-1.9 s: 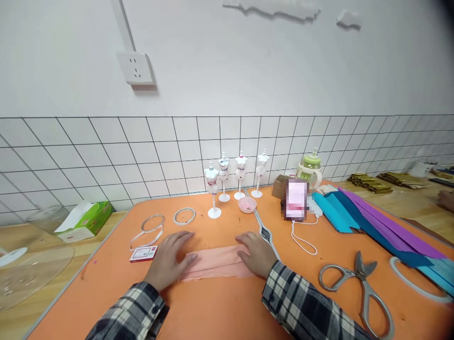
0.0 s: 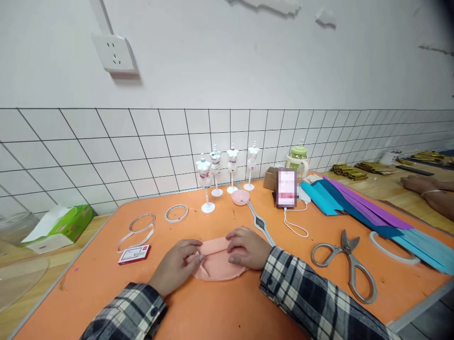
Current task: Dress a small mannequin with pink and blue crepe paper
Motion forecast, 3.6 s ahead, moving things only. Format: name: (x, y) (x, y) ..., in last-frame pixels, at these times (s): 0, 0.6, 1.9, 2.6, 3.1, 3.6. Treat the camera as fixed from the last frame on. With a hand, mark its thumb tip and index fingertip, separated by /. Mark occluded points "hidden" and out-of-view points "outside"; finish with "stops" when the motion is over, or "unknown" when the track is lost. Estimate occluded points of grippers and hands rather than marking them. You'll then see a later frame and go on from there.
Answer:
long pink crepe paper strip: (217, 259) (214, 258) (212, 270) (195, 271) (202, 269) (203, 266)
left hand: (202, 255)/(198, 264) (199, 250)/(198, 231) (216, 247)/(212, 240) (190, 258)/(193, 262) (195, 266)/(197, 250) (183, 257)/(189, 258)
right hand: (228, 260)/(228, 253) (237, 247)/(232, 242) (253, 195)/(245, 190) (214, 300)/(193, 287) (226, 287)/(215, 272) (238, 271)/(222, 268)

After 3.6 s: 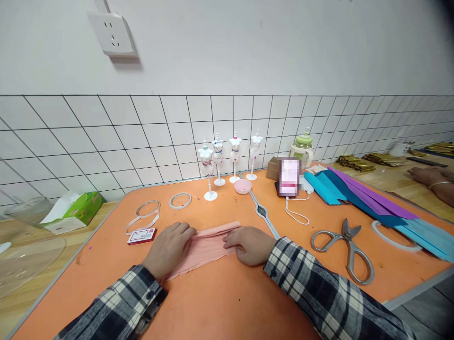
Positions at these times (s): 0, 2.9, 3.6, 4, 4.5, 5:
long pink crepe paper strip: (206, 247) (191, 208) (167, 237) (167, 246) (175, 248) (175, 247)
grey-handled scissors: (348, 238) (319, 230) (220, 240) (218, 244) stops
left hand: (187, 239)/(192, 240) (192, 213)/(196, 212) (184, 219)/(177, 230) (187, 225)/(183, 236) (195, 231)/(187, 242) (197, 227)/(189, 241)
right hand: (239, 252)/(224, 250) (307, 246)/(302, 220) (217, 263)/(217, 246) (211, 274)/(213, 249) (211, 268)/(214, 251) (210, 266)/(214, 251)

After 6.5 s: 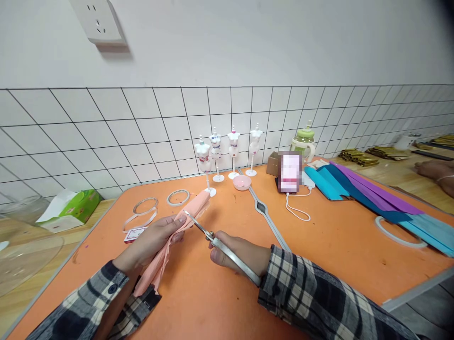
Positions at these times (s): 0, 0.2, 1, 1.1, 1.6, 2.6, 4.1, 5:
long pink crepe paper strip: (169, 243) (169, 242) (173, 246) (174, 245) (174, 246) (177, 253) (167, 269) (201, 240)
grey-handled scissors: (214, 240) (214, 240) (215, 241) (215, 241) (215, 242) (215, 245) (221, 232) (227, 226)
left hand: (188, 217)/(179, 233) (189, 216)/(181, 232) (192, 222)/(185, 234) (191, 221)/(185, 235) (192, 224)/(184, 238) (197, 233)/(187, 247) (194, 233)/(188, 247) (195, 226)/(198, 221)
right hand: (206, 256)/(213, 252) (206, 260)/(214, 252) (206, 262)/(218, 251) (206, 261)/(217, 251) (207, 265)/(219, 252) (206, 267)/(221, 256) (216, 249)/(224, 238) (227, 238)/(219, 220)

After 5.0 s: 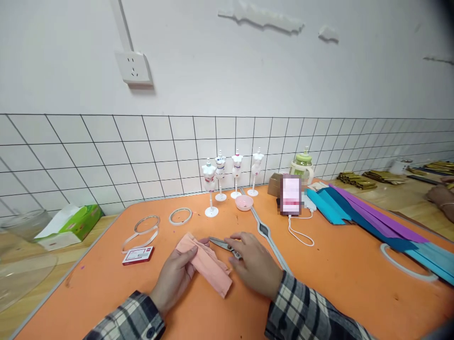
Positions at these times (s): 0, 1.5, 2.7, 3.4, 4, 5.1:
long pink crepe paper strip: (206, 263) (325, 236) stops
small pink crepe paper piece: hidden (211, 249) (204, 255) (162, 233) (170, 237) (182, 242)
grey-handled scissors: (231, 249) (245, 251) (237, 250) (215, 263) stops
left hand: (200, 248)/(202, 242) (211, 251)/(210, 252) (206, 253)/(210, 247) (165, 232)/(161, 226) (174, 234)/(171, 226) (190, 237)/(188, 230)
right hand: (231, 263)/(224, 243) (211, 262)/(215, 262) (239, 252)/(239, 243) (212, 282)/(210, 275) (216, 277)/(205, 284) (208, 283)/(208, 278)

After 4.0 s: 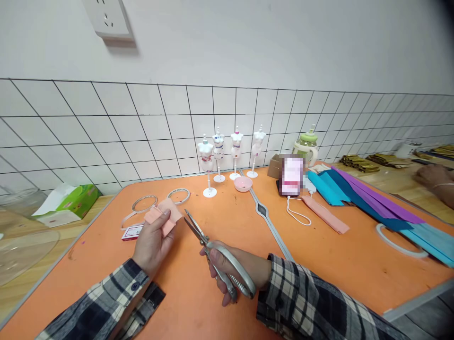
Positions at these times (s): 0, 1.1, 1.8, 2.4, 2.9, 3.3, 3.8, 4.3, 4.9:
small pink crepe paper piece: (165, 215) (177, 220) (179, 221) (179, 222) (178, 223) (180, 224) stops
left hand: (169, 213)/(164, 205) (185, 216)/(183, 209) (187, 217)/(185, 210) (186, 215)/(187, 212) (186, 216)/(186, 211) (187, 217)/(186, 213) (188, 217)/(188, 214) stops

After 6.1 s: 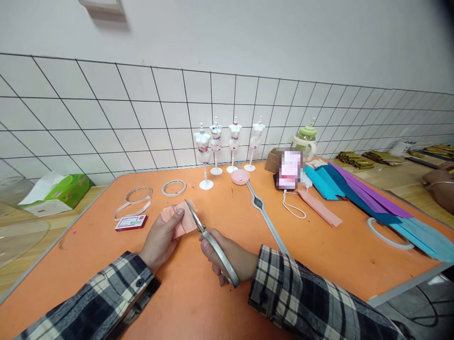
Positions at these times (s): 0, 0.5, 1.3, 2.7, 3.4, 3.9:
grey-handled scissors: (205, 233) (205, 233) (205, 232) (213, 223) (229, 220) (241, 214)
left hand: (185, 210)/(190, 207) (190, 212)/(192, 208) (191, 214)/(196, 210) (187, 213)/(184, 214) (176, 212)/(175, 205) (178, 212)/(180, 206)
right hand: (201, 241)/(201, 246) (201, 241)/(202, 245) (200, 242)/(202, 245) (207, 237)/(211, 228) (237, 229)/(231, 210) (207, 213)/(210, 215)

